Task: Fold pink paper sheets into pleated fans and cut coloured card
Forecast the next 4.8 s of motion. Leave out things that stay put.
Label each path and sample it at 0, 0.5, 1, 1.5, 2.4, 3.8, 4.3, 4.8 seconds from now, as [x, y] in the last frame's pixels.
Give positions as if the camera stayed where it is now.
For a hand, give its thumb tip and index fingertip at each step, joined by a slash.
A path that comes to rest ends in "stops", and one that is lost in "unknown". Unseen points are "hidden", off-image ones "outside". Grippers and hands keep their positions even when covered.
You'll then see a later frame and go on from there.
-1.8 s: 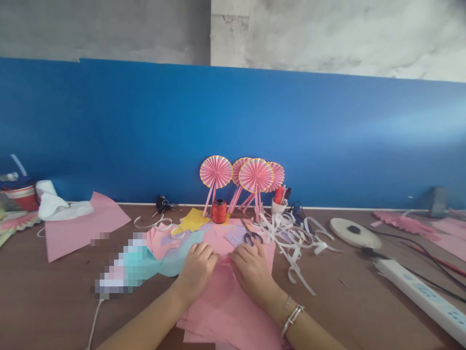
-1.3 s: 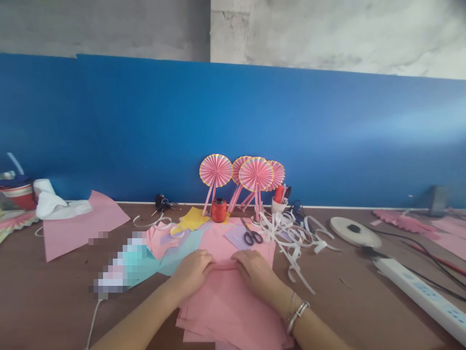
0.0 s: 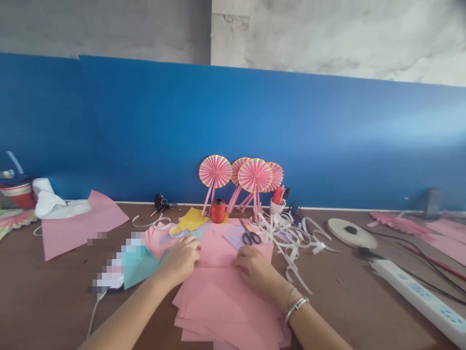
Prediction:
pleated pink paper fan with striped edge: [217, 262] [223, 254] [205, 239] [203, 241] [211, 249] [205, 238] [206, 244] [221, 244]
left hand: [192, 259]/[199, 271] [219, 268]/[225, 244] [198, 236]/[200, 240] [208, 240]/[208, 242] [209, 243]/[206, 250] [208, 240]/[215, 240] [208, 242]/[213, 242] [219, 254]/[221, 260]
right hand: [246, 269]/[234, 272] [238, 258]/[234, 258] [233, 261]/[229, 254] [230, 261]/[226, 249] [225, 263]/[220, 260] [222, 261]/[215, 251] [224, 264]/[220, 262] [236, 244]/[234, 250]

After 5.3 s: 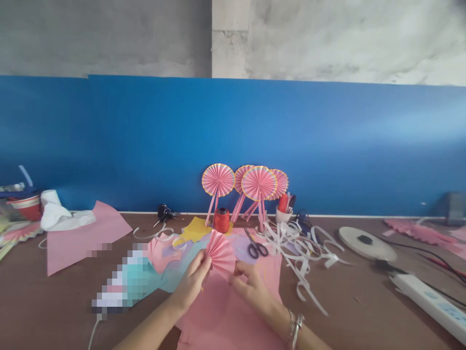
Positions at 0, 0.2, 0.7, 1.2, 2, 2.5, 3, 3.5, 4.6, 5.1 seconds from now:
pleated pink paper fan with striped edge: [221, 255] [220, 255] [219, 256] [210, 263] [220, 267] [223, 254] [222, 264] [208, 291] [197, 251] [177, 242]
flat pink paper sheet: [227, 305] [227, 305] [227, 305] [227, 305] [227, 305] [227, 305] [227, 305] [227, 305] [227, 305] [222, 293]
left hand: [212, 257]/[211, 265] [212, 256]/[209, 269] [213, 256]/[209, 264] [215, 259]/[220, 263] [213, 260]/[214, 274] [217, 263]/[213, 257] [216, 256]/[218, 253] [208, 263]/[203, 266] [199, 245]/[198, 247] [183, 240]/[182, 240]
right hand: [234, 279]/[237, 284] [232, 283]/[235, 289] [229, 283]/[232, 290] [229, 269]/[227, 263] [238, 278]/[231, 281] [241, 264]/[239, 272] [239, 263]/[236, 269] [228, 284]/[222, 291] [243, 261]/[237, 260] [234, 310]/[231, 299]

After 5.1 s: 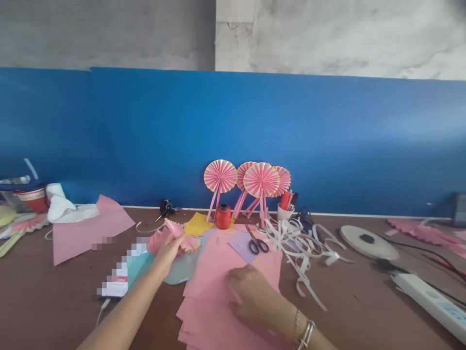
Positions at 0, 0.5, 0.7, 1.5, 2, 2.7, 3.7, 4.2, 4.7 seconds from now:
flat pink paper sheet: [223, 287] [224, 271] [230, 269] [229, 283] [232, 290] [233, 296] [241, 296] stops
right hand: [234, 303]/[231, 292] [243, 284]/[229, 272] [253, 256]/[246, 250] [253, 269]/[253, 273] unknown

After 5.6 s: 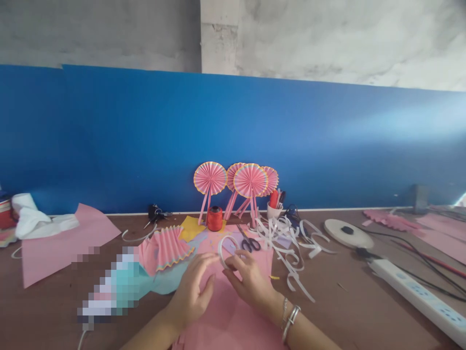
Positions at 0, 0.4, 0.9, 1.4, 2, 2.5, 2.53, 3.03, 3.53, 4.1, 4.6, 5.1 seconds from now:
white tape strip: [225, 239] [217, 242] [218, 241] [223, 259] [227, 267] [225, 247] [225, 247] [210, 244] [226, 248] [223, 253] [225, 270] [229, 275]
left hand: [211, 275]/[219, 258] [204, 261]/[212, 249] [202, 259]/[203, 264] [191, 257]/[189, 263] [190, 266]/[189, 270] [191, 248]/[190, 255] [190, 247]/[190, 254] [173, 230]/[174, 232] [205, 232]/[204, 239] [190, 245]/[187, 253] [192, 267]/[188, 269] [191, 274]/[190, 265]
right hand: [227, 269]/[226, 271] [224, 277]/[220, 279] [225, 274]/[225, 281] [258, 255]/[257, 266] [272, 267]/[267, 274] [267, 246]/[262, 255] [266, 246]/[261, 254] [277, 235]/[276, 226] [241, 269]/[235, 236] [255, 256]/[255, 263] [266, 271]/[257, 258] [268, 272]/[259, 262]

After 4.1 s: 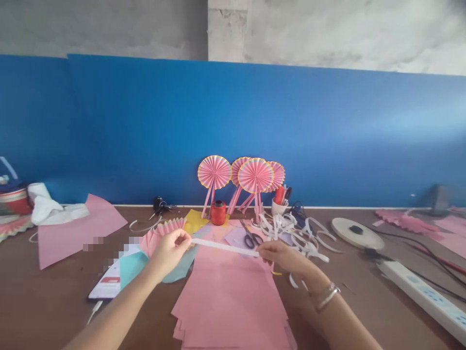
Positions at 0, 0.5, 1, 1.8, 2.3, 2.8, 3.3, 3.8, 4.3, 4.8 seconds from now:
white tape strip: [225, 247] [226, 263] [230, 268] [230, 267] [229, 268] [229, 269] [229, 268] [230, 268] stops
left hand: [192, 238]/[189, 245] [194, 259]/[190, 260] [193, 265]/[192, 256] [193, 263]/[194, 257] [192, 264]/[194, 257] [191, 264]/[194, 258] [191, 265]/[195, 259] [191, 268]/[198, 263] [188, 267]/[198, 266] [204, 274]/[205, 267]
right hand: [257, 251]/[257, 258] [267, 266]/[259, 253] [269, 267]/[261, 257] [270, 268]/[262, 257] [269, 270]/[262, 258] [271, 271]/[262, 260] [270, 270]/[262, 258] [273, 269]/[265, 258] [278, 264]/[269, 256] [270, 269]/[267, 266]

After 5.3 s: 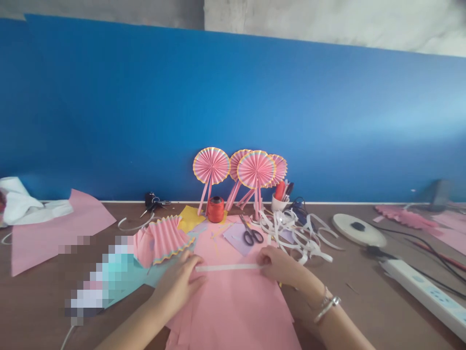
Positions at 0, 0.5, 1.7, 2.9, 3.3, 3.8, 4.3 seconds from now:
flat pink paper sheet: [235, 307] [236, 306] [229, 298] [230, 288] [228, 290] stops
white tape strip: [229, 267] [230, 266] [224, 258] [257, 252] stops
left hand: [201, 276]/[203, 268] [202, 276]/[203, 268] [196, 258]/[195, 264] [214, 246]/[215, 253] [211, 250]/[214, 256] stops
right hand: [269, 272]/[262, 267] [261, 267]/[261, 272] [252, 253]/[251, 259] [219, 244]/[215, 249] [217, 247]/[213, 255] [218, 250]/[212, 254] [219, 251]/[211, 256]

